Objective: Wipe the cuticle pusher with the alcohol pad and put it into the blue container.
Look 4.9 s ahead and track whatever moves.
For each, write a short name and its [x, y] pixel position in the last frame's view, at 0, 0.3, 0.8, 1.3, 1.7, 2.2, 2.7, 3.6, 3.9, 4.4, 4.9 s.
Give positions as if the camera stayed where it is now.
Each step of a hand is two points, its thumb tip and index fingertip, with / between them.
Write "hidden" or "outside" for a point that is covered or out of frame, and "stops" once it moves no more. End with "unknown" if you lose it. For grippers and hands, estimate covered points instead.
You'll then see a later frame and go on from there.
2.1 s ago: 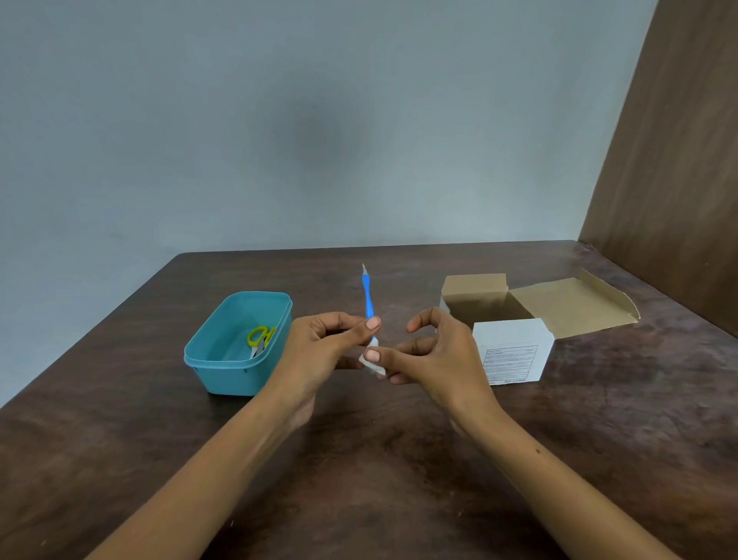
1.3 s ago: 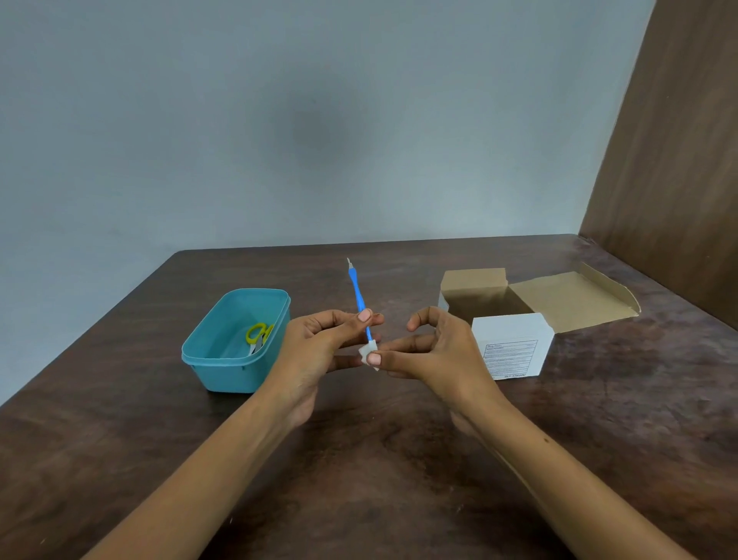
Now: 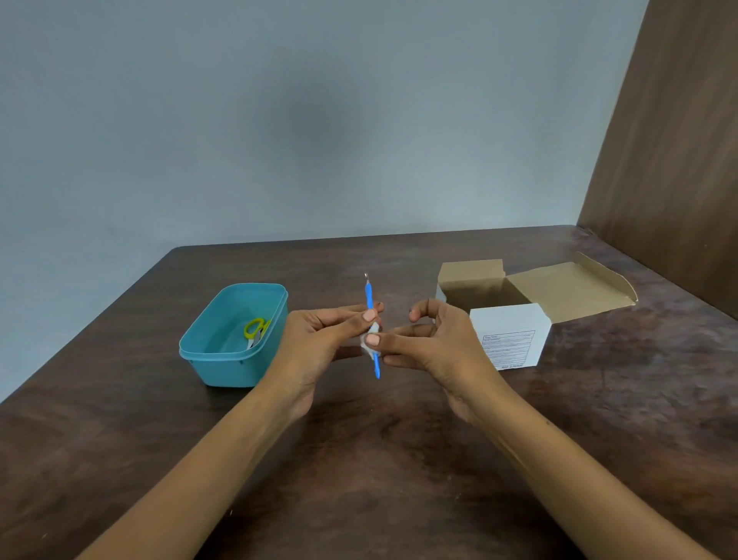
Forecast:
blue cuticle pusher: [372, 326] [367, 326] [379, 307] [398, 297] [394, 305] [398, 306] [395, 307] [390, 307] [390, 309] stops
white alcohol pad: [370, 339] [362, 347] [377, 317] [390, 305] [394, 296] [408, 286] [396, 298] [390, 304] [405, 290] [384, 309] [413, 290]
left hand: [373, 317]/[379, 318] [365, 312]/[373, 316] [370, 304]/[385, 310] [388, 331]/[393, 344] [384, 335]/[390, 358] [384, 326]/[380, 356] [379, 332]/[372, 355] [381, 317]/[388, 340] [378, 311]/[377, 349] [375, 312]/[374, 351] [375, 317]/[381, 350]
right hand: [368, 340]/[405, 318] [362, 349]/[394, 326] [378, 319]/[410, 302] [391, 306]/[432, 292] [394, 302]/[431, 288] [412, 291]/[446, 274] [393, 306]/[425, 290] [387, 308]/[423, 289] [405, 294]/[441, 276] [380, 318]/[412, 293] [412, 292]/[448, 276]

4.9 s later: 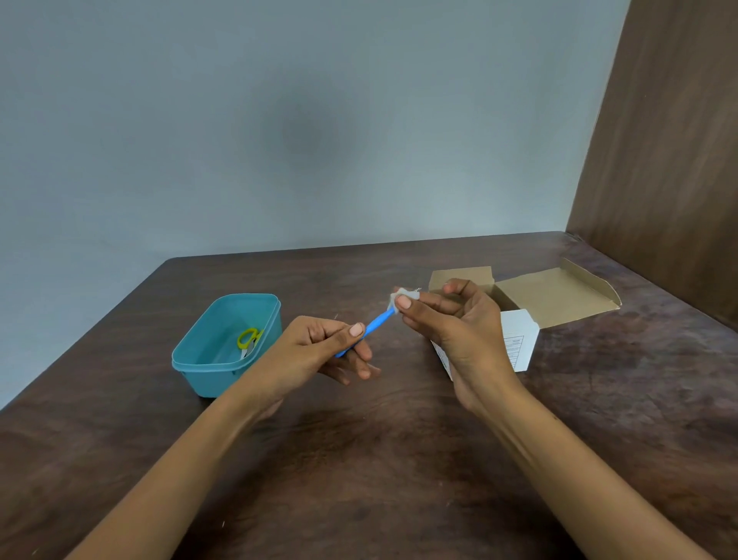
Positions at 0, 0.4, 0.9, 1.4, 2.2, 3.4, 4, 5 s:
blue cuticle pusher: [378, 322] [359, 344] [357, 343] [368, 336] [371, 335] [359, 342] [356, 335] [367, 334]
white alcohol pad: [402, 298] [380, 317] [386, 313] [388, 319] [389, 319] [390, 301] [389, 299] [403, 300]
left hand: [365, 325]/[372, 358] [375, 341]/[378, 330] [372, 338]/[372, 330] [374, 340]/[375, 327] [378, 341]/[376, 324] [369, 321]/[382, 343] [365, 316]/[382, 333] [369, 334]/[373, 343]
right hand: [401, 301]/[436, 284] [375, 322]/[415, 299] [381, 314]/[417, 293] [382, 320]/[429, 304] [387, 317]/[424, 304] [395, 302]/[393, 290] [400, 299]/[393, 286] [406, 295]/[402, 291]

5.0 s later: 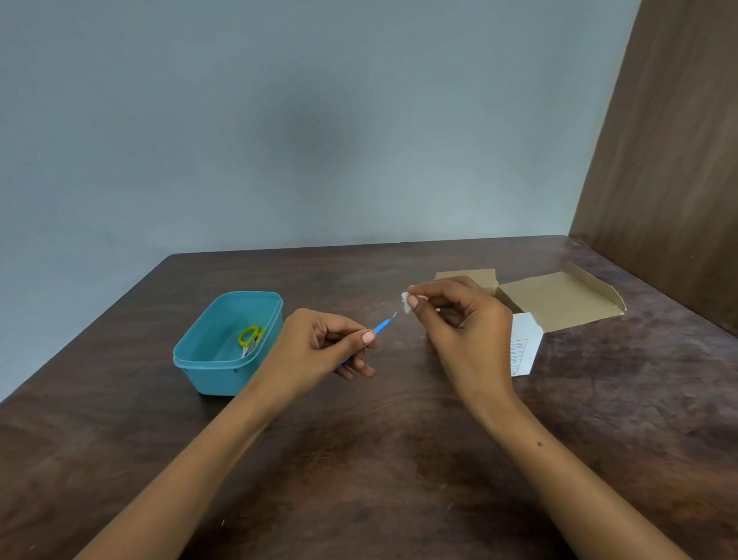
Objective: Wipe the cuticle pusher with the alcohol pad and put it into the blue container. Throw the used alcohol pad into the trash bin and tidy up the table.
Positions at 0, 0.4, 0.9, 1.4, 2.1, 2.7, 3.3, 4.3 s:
blue cuticle pusher: [370, 335] [372, 336] [369, 335] [365, 322] [368, 323] [280, 314] [245, 332] [248, 345]
white alcohol pad: [407, 301] [385, 325] [389, 328] [413, 298] [406, 302] [378, 323] [377, 324] [392, 317]
left hand: [372, 335]/[375, 344] [377, 336]/[376, 337] [377, 338]/[368, 339] [369, 324]/[367, 328] [371, 328]/[370, 326] [302, 290]/[298, 295] [255, 310]/[238, 333] [343, 308]/[346, 304]
right hand: [410, 296]/[407, 292] [393, 319]/[385, 310] [390, 321]/[386, 314] [413, 295]/[423, 288] [417, 297]/[424, 285] [386, 315]/[389, 313] [383, 319]/[386, 318] [394, 310]/[399, 310]

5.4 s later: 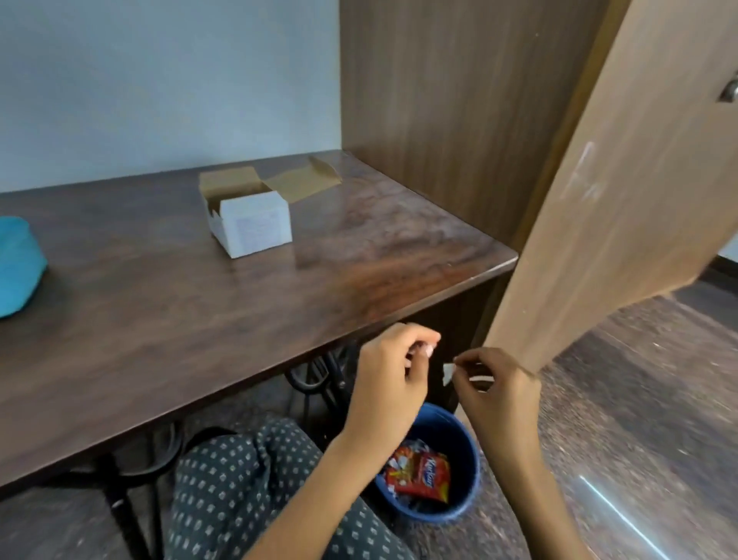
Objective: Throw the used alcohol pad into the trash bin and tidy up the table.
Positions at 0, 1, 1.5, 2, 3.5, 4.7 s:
white alcohol pad: [449, 373] [472, 410] hidden hidden hidden hidden
left hand: [426, 343]/[440, 334] [429, 391]/[436, 386] [358, 253]/[368, 242] [212, 227]/[205, 215] outside outside
right hand: [458, 367]/[454, 360] [468, 409]/[459, 403] [377, 285]/[379, 281] [264, 247]/[308, 217] outside [33, 284]/[49, 231]

